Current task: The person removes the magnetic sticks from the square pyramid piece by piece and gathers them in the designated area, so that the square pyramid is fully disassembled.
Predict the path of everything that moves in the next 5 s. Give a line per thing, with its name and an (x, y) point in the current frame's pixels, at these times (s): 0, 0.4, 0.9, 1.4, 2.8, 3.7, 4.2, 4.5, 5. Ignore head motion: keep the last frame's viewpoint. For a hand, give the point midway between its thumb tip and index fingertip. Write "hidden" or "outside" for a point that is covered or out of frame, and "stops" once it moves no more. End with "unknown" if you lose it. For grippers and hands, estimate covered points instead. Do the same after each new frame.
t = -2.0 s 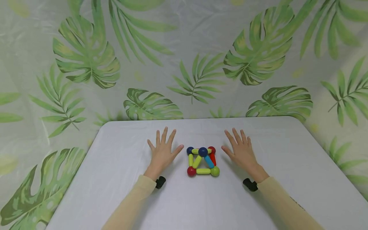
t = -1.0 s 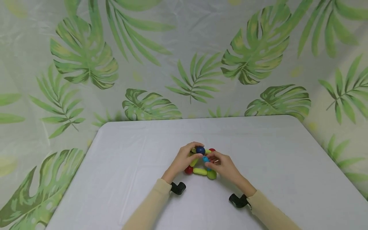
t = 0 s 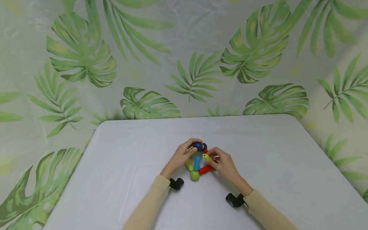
dark blue magnetic ball: (198, 146) (199, 148) (203, 148) (202, 145) (188, 129) stops
light blue magnetic stick: (197, 164) (195, 164) hidden hidden (191, 152) (191, 152) (191, 152) (191, 146) (162, 131)
yellow-green magnetic stick: (208, 158) (206, 161) (198, 165) (191, 160) (191, 164) stops
yellow-green magnetic stick: hidden (205, 150) (208, 154) (206, 154) (206, 166) stops
green magnetic ball: (194, 176) (191, 176) hidden hidden (185, 153) stops
yellow-green magnetic stick: (190, 165) (189, 167) hidden hidden (197, 153) stops
red magnetic stick: (205, 169) (203, 172) (190, 168) (186, 164) stops
red magnetic ball: (209, 163) (205, 169) (199, 177) (189, 171) (186, 175) stops
red magnetic stick: (206, 151) (208, 155) (207, 168) (200, 167) (198, 174) stops
dark blue magnetic ball: (204, 146) (207, 149) (215, 158) (210, 165) (210, 175) stops
left hand: (203, 145) (204, 146) (206, 146) (206, 143) (192, 129) (190, 128) (193, 152) (191, 146) (164, 132)

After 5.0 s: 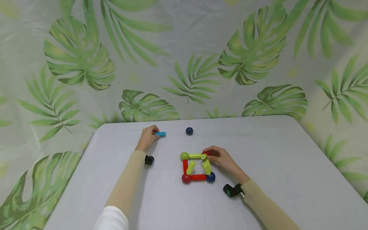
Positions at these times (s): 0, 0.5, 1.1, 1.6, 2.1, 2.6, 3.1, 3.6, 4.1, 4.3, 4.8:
yellow-green magnetic stick: (191, 167) (191, 167) (192, 168) (184, 157) (159, 139) stops
yellow-green magnetic stick: (204, 157) (204, 157) (204, 157) (204, 157) (204, 157) (204, 157) (204, 157) (199, 154) (161, 144) (156, 141) (157, 141)
left hand: (163, 134) (167, 134) (195, 167) (185, 157) (160, 139) (158, 137) (200, 154) (198, 155) (161, 142) (157, 140) (172, 142)

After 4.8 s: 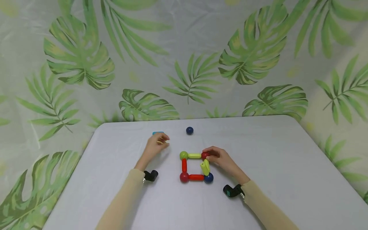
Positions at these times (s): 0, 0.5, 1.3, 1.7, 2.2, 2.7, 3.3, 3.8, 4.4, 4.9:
yellow-green magnetic stick: (205, 169) (204, 169) (159, 150) (157, 145) stops
green magnetic ball: (184, 155) (184, 155) (184, 155) (184, 155) (184, 157) (182, 154) (181, 131) stops
yellow-green magnetic stick: (194, 156) (194, 156) (194, 156) (194, 156) (194, 156) (194, 156) (194, 156) (194, 156) (194, 155) (167, 147)
left hand: (172, 142) (206, 168) (160, 149) (158, 143) (184, 156) (187, 156) (185, 131) (185, 130) (197, 154) (169, 147)

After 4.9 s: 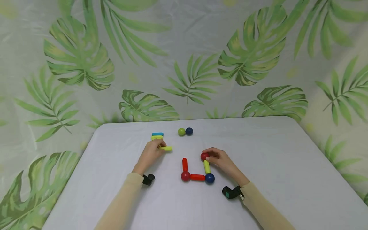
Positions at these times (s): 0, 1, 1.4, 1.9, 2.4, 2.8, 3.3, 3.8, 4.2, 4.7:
yellow-green magnetic stick: (166, 148) (157, 147) stops
red magnetic stick: (185, 165) (184, 164) (167, 154) (157, 152) stops
red magnetic ball: (186, 176) (186, 176) (186, 176) (186, 176) (185, 175) (182, 155) (178, 137) (186, 143) stops
red magnetic stick: (198, 178) (198, 178) (198, 178) (198, 178) (198, 178) (198, 178) (198, 178) (198, 178) (198, 179) (167, 160)
left hand: (169, 148) (189, 162) (171, 153) (160, 151) (193, 178) (188, 154) (183, 136) (191, 148) (203, 178) (171, 160)

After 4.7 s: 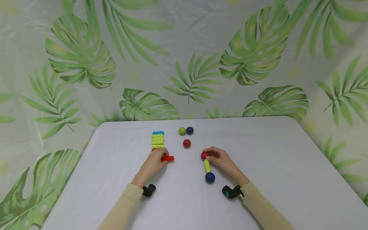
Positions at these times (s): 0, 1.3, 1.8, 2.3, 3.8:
red magnetic stick: (167, 158) (157, 154) stops
dark blue magnetic ball: (210, 178) (184, 164) (179, 137) (182, 139) (182, 139)
yellow-green magnetic stick: (207, 165) (198, 166) (198, 165) (198, 165) (159, 158)
left hand: (171, 159) (191, 164) (183, 136) (185, 142) (162, 158)

